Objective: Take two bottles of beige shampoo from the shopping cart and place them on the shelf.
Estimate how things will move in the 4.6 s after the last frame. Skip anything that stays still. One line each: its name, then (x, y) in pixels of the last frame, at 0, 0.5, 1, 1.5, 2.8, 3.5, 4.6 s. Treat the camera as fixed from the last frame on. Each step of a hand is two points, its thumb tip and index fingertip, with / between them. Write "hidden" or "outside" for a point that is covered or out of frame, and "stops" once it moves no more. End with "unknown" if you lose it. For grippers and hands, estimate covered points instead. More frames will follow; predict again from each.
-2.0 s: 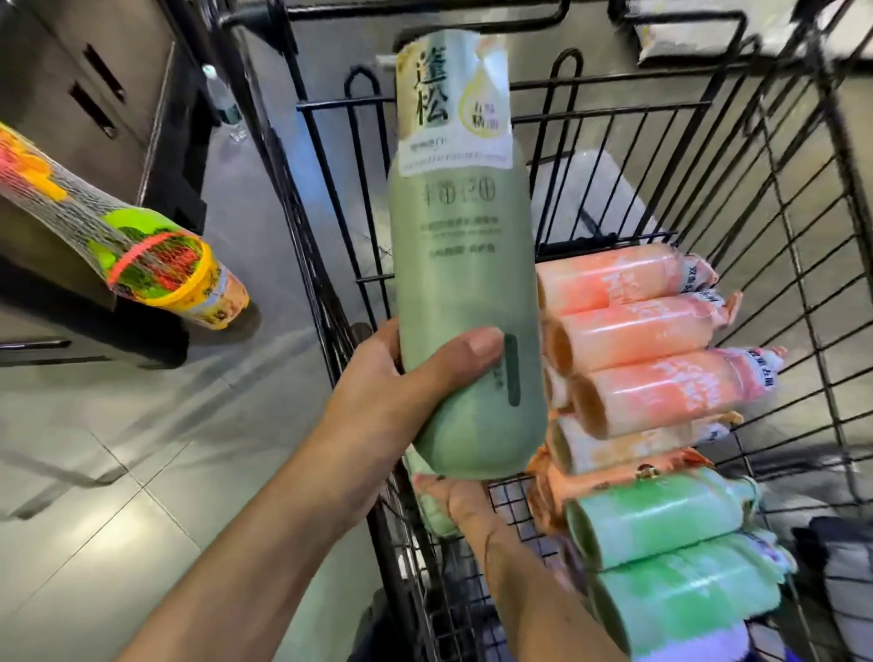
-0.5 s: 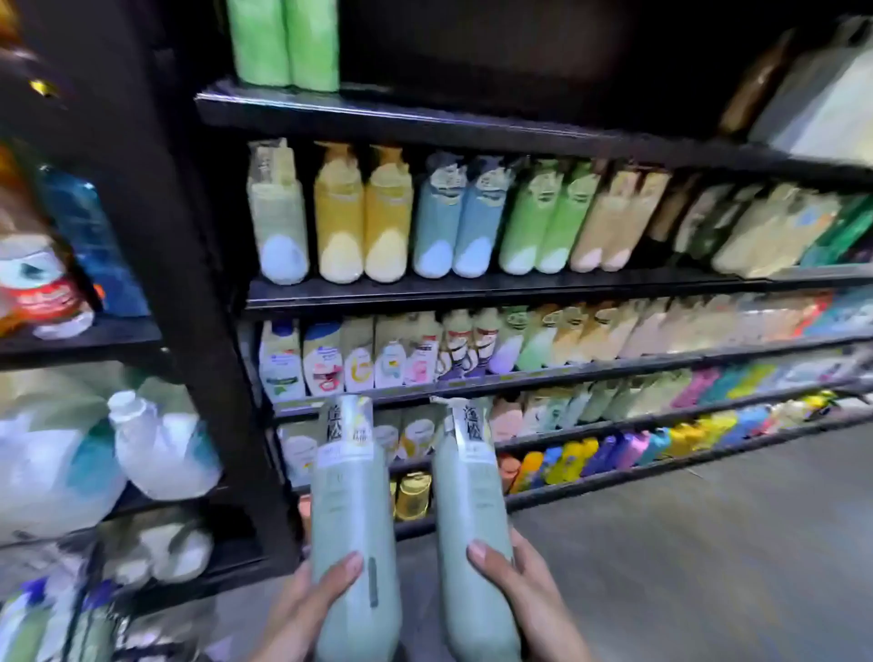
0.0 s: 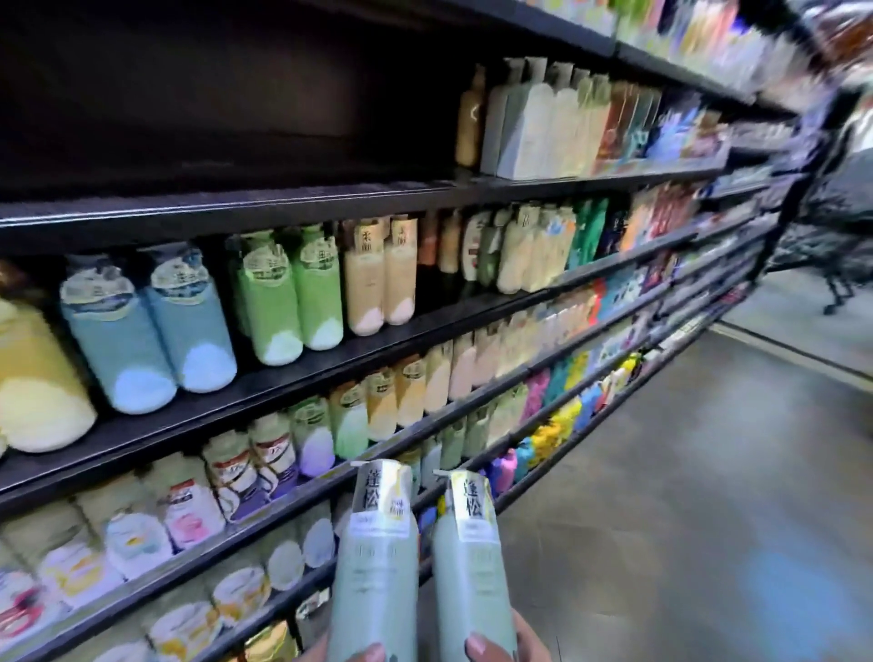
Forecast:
sage green pump shampoo bottle: hidden hidden (470, 289) (450, 272) (414, 261) hidden hidden
sage green pump shampoo bottle: hidden hidden (511, 306) (492, 263) (455, 267) (432, 267) (426, 270)

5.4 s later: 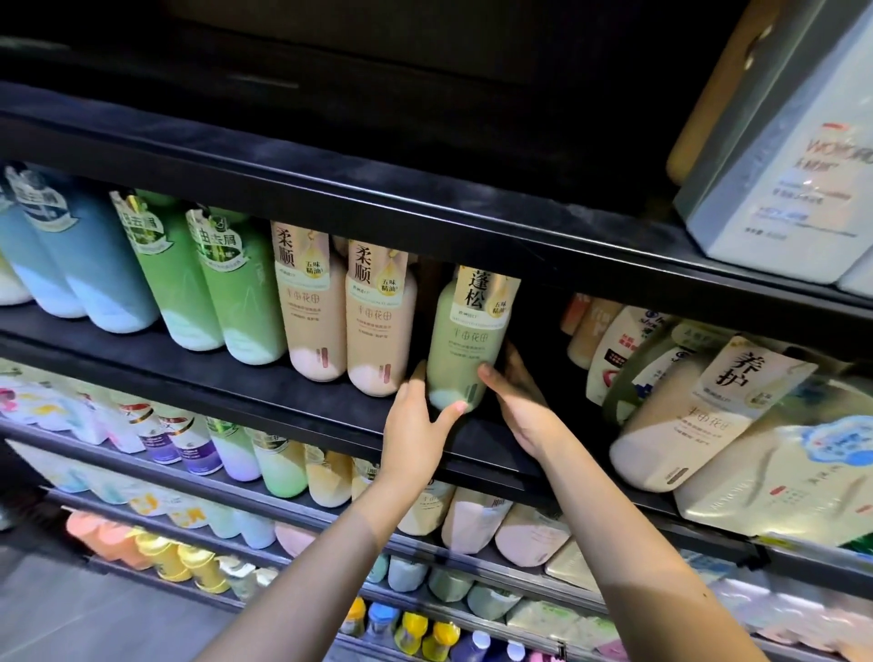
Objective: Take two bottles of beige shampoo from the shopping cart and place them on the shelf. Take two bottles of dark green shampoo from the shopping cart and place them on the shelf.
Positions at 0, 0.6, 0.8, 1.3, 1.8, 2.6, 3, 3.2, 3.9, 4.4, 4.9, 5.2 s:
left hand: (462, 400)/(435, 392) outside outside outside outside outside outside outside outside outside outside outside
right hand: (469, 368)/(482, 334) (3, 610)/(62, 537) outside outside outside outside outside outside outside outside outside outside

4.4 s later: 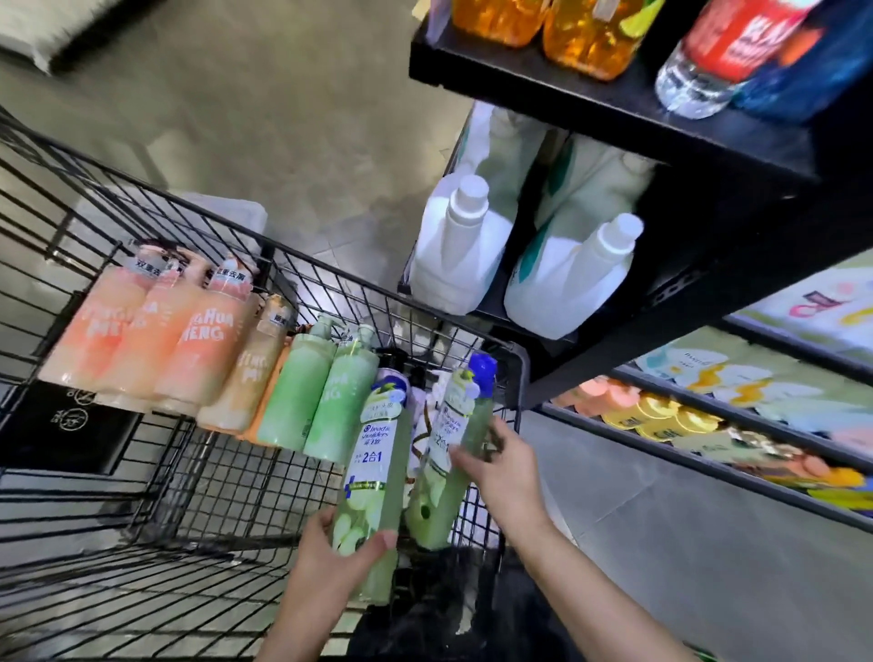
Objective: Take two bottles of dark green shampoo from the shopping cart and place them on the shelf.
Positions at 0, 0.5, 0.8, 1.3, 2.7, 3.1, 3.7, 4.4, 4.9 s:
green Head & Shoulders bottle with blue pump: (374, 485) (736, 510) outside outside outside outside outside outside outside
green Head & Shoulders bottle with blue pump: (450, 453) (781, 578) outside outside outside outside outside hidden hidden
left hand: (397, 531)/(351, 508) outside/(711, 535) outside outside outside outside outside outside outside
right hand: (447, 454)/(461, 424) outside/(750, 516) outside outside outside outside outside outside outside

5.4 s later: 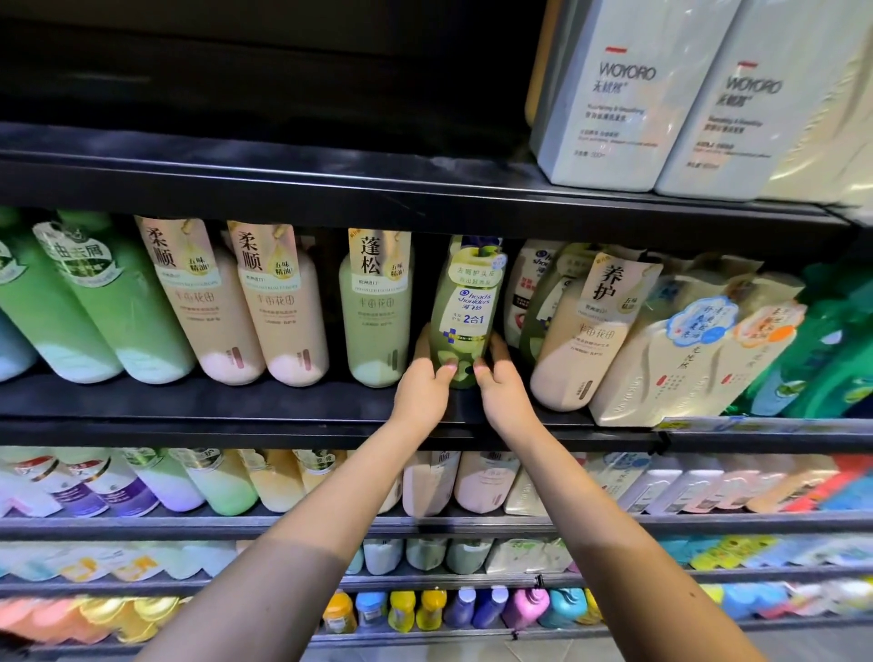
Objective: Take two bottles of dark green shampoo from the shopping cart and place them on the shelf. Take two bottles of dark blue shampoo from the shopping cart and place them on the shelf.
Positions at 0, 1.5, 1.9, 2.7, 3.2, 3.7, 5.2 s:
right hand: (477, 363)/(479, 333) outside outside outside outside outside outside

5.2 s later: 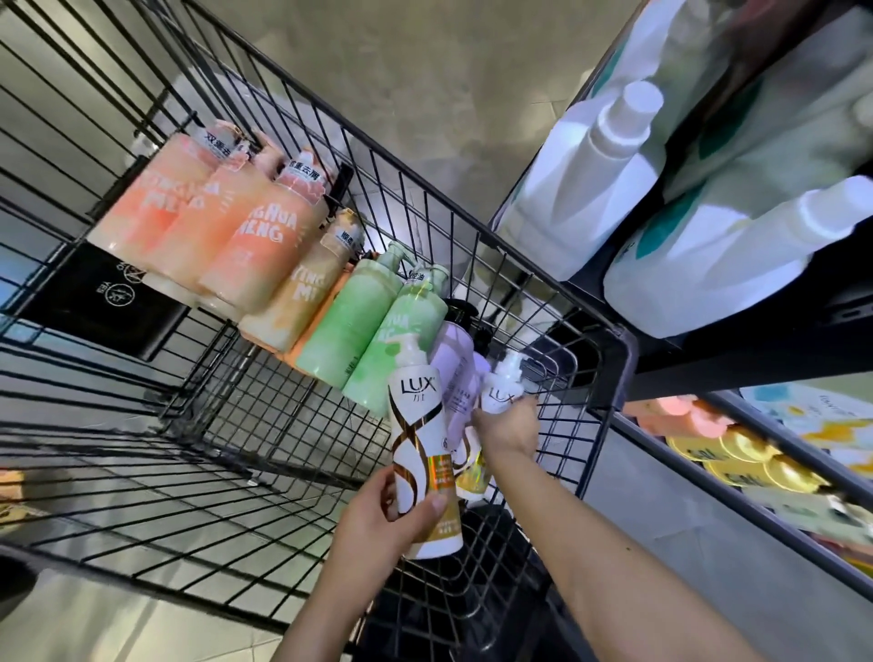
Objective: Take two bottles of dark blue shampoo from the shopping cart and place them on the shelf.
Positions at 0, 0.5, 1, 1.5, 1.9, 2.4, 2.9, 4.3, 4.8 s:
white and gold LUX pump bottle: (421, 453) (499, 496) hidden hidden hidden hidden hidden hidden hidden
white and gold LUX pump bottle: (488, 430) (623, 491) hidden hidden hidden hidden hidden hidden hidden
left hand: (446, 500)/(430, 479) (553, 590)/(465, 495) unknown
right hand: (468, 408)/(507, 408) (590, 495)/(614, 462) unknown

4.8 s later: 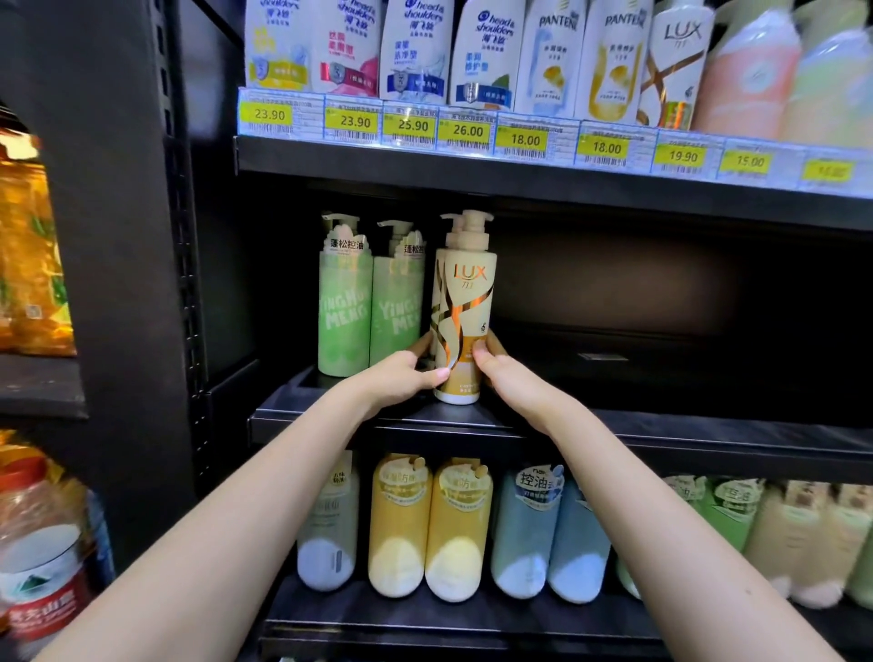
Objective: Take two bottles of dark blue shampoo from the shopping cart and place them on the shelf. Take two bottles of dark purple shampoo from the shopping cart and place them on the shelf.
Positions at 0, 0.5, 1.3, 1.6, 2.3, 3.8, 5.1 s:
white and gold LUX pump bottle: (464, 317) (457, 321) hidden hidden hidden hidden (429, 446)
left hand: (452, 371)/(438, 335) (428, 400)/(417, 387) outside unknown
right hand: (470, 343)/(452, 350) (456, 369)/(449, 364) outside outside outside outside unknown

